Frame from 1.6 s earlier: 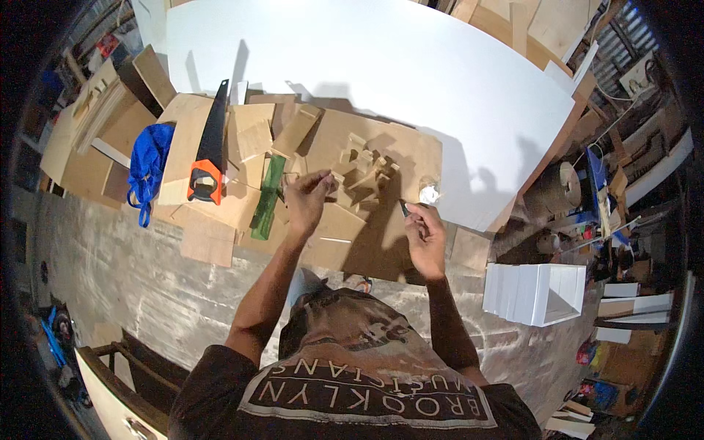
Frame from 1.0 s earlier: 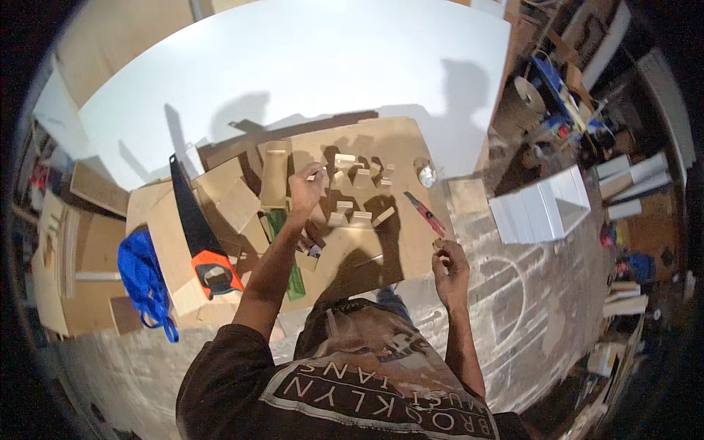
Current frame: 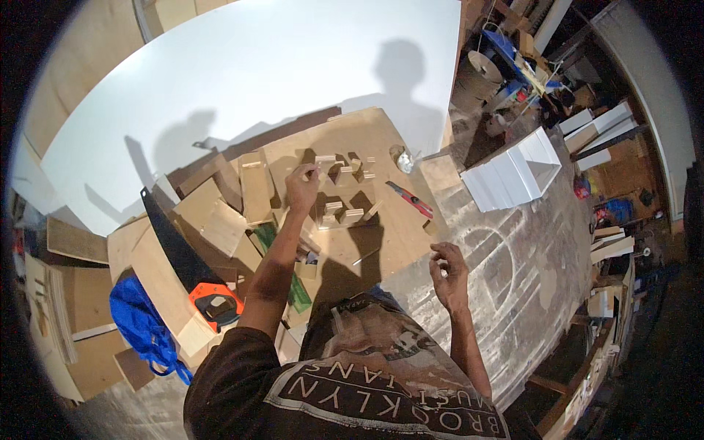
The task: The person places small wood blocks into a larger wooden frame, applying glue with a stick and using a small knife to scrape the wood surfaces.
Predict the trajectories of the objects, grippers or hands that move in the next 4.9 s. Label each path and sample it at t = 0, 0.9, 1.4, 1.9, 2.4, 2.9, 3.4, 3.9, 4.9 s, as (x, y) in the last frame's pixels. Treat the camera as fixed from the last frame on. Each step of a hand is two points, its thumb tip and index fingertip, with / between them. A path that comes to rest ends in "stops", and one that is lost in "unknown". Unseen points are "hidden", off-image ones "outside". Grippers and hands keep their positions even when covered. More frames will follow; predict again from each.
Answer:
short thin wooden stick: (315, 167) (316, 164) hidden hidden hidden hidden hidden (326, 369) (290, 352)
left hand: (317, 170)/(314, 166) (318, 169)/(312, 166) (319, 168)/(315, 154) (317, 168)/(315, 154) (317, 170)/(315, 155) (299, 185)/(297, 179) (285, 299)/(281, 293) (320, 375)/(314, 371) (298, 352)/(292, 348)
right hand: (433, 264)/(432, 247) (431, 269)/(429, 255) (429, 271)/(427, 255) (426, 269)/(425, 255) (425, 271)/(424, 256) (434, 247)/(436, 237) (372, 155)/(371, 152) (323, 149)/(324, 146) (330, 145)/(331, 146)

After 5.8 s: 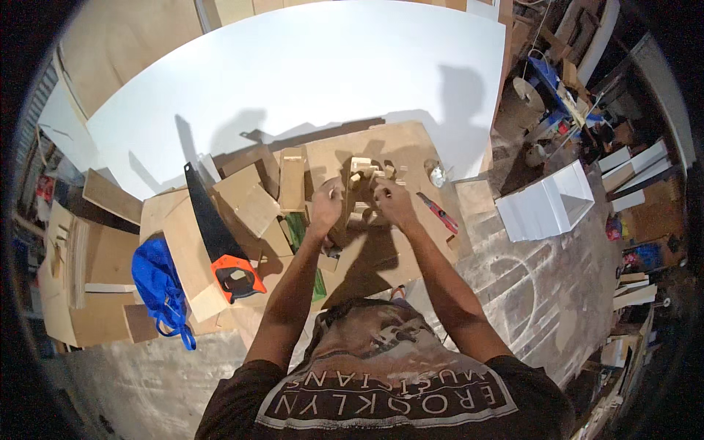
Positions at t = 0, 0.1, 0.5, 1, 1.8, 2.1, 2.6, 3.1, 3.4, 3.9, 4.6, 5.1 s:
left hand: (337, 189)/(337, 178) (342, 180)/(345, 168) (346, 181)/(353, 165) (355, 181)/(357, 166) (359, 179)/(356, 164) (361, 180)/(358, 167) (347, 173)/(348, 155) (347, 175)/(356, 158) (345, 172)/(355, 158) (352, 170)/(360, 158) (346, 248)/(344, 251) (381, 269)/(382, 259)
right hand: (377, 189)/(377, 179) (371, 182)/(370, 172) (363, 180)/(362, 171) (364, 183)/(362, 170) (360, 183)/(358, 169) (359, 184)/(359, 173) (378, 171)/(372, 157) (374, 175)/(369, 162) (371, 174)/(367, 161) (412, 163)/(413, 149) (466, 247)/(468, 242) (457, 245)/(463, 245)

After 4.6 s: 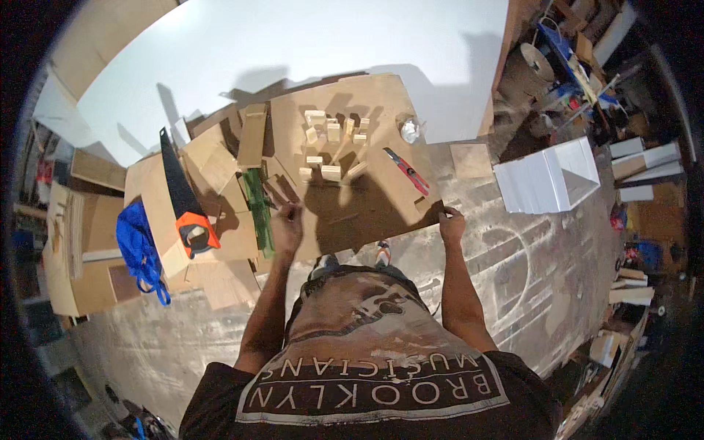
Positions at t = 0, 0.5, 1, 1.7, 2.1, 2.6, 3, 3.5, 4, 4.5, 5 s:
red utility knife: (407, 170) (407, 170) (412, 169) (436, 280) (423, 297) (393, 258) (384, 253) (381, 246) (377, 249) (378, 244) (379, 242)
left hand: (297, 206)/(297, 209) (340, 229)/(341, 218) (356, 218)/(354, 213) (356, 216)/(358, 213) (355, 212)/(356, 212) (355, 214)/(356, 210) (354, 213)/(354, 213) (359, 215)/(360, 212) (357, 216)/(357, 213) (363, 215)/(362, 212) (364, 210)/(361, 208)
right hand: (441, 212)/(444, 206) (430, 208)/(437, 209) (403, 169)/(405, 155) (430, 280)/(433, 274) (418, 295)/(421, 287) (384, 248)/(390, 243) (376, 241)/(379, 232) (376, 237)/(382, 227) (372, 240)/(379, 239) stops

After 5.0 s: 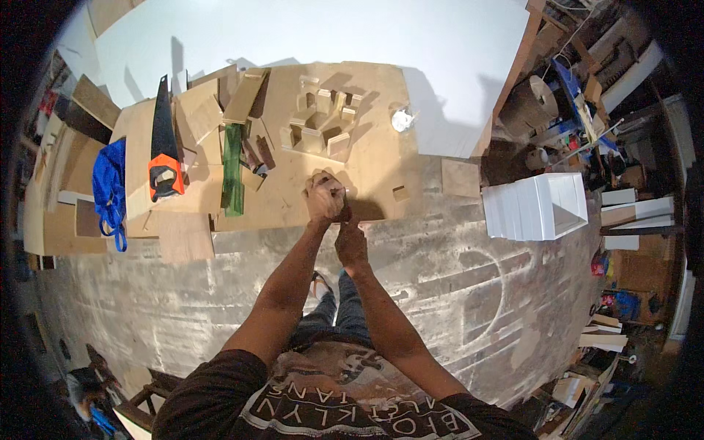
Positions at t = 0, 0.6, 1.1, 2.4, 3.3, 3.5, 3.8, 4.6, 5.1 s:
red utility knife: (348, 212) (347, 211) (347, 210) (353, 222) (348, 224) (348, 223) (347, 223) (348, 223) (349, 231)
thin pale wooden stick: (339, 190) (336, 190) hidden hidden hidden hidden hidden hidden (337, 204)
left hand: (341, 190)/(339, 187) (340, 189)/(339, 187) (341, 193)/(342, 191) (343, 211)/(344, 206) (344, 209)/(343, 200) (344, 211)/(343, 203) (345, 215)/(342, 203) (344, 212)/(343, 204) (335, 207)/(338, 204)
right hand: (342, 226)/(350, 219) (342, 223)/(351, 216) (343, 225)/(351, 222) (346, 235)/(355, 232) (342, 235)/(351, 237) (343, 235)/(352, 237) (341, 235)/(352, 236) (341, 234)/(348, 232) (343, 242)/(353, 243)

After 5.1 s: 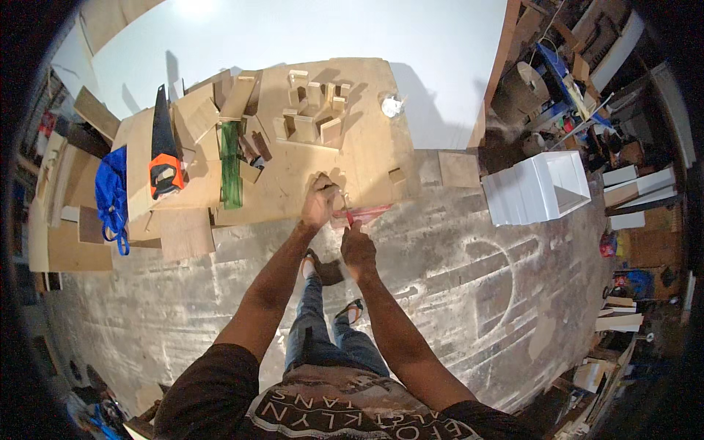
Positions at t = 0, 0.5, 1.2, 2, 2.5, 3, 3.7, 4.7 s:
red utility knife: (350, 218) (373, 211) (359, 211) (348, 216) (356, 206) (349, 197) stops
thin pale wooden stick: (336, 191) (333, 176) stops
left hand: (334, 195)/(337, 191) (335, 183)/(339, 178) (337, 179)/(338, 177) stops
right hand: (345, 229)/(355, 230) (366, 219)/(375, 220) (359, 218)/(367, 218) (346, 227)/(354, 234) (350, 216)/(357, 222) (342, 200)/(349, 200) stops

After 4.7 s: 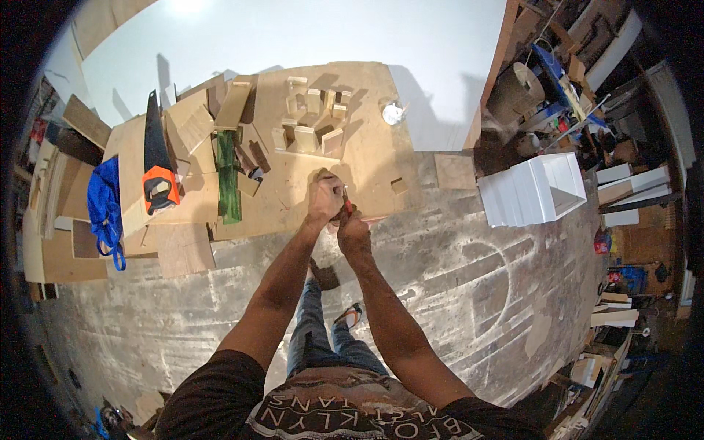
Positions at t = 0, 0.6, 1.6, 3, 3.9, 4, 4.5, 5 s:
thin pale wooden stick: (337, 189) (336, 190) (335, 191) (334, 192) (344, 202) (347, 201) (343, 199) (339, 200)
left hand: (337, 186)/(339, 187) (336, 188)/(338, 188) (338, 188)/(340, 188) (337, 189)/(337, 191) (346, 200)/(344, 201) stops
right hand: (343, 214)/(348, 211) (343, 217)/(345, 210) (344, 210)/(348, 214) (340, 220)/(348, 223) (348, 223)/(350, 214) (350, 221)/(351, 214) (356, 219)/(356, 228) (350, 217)/(351, 227)

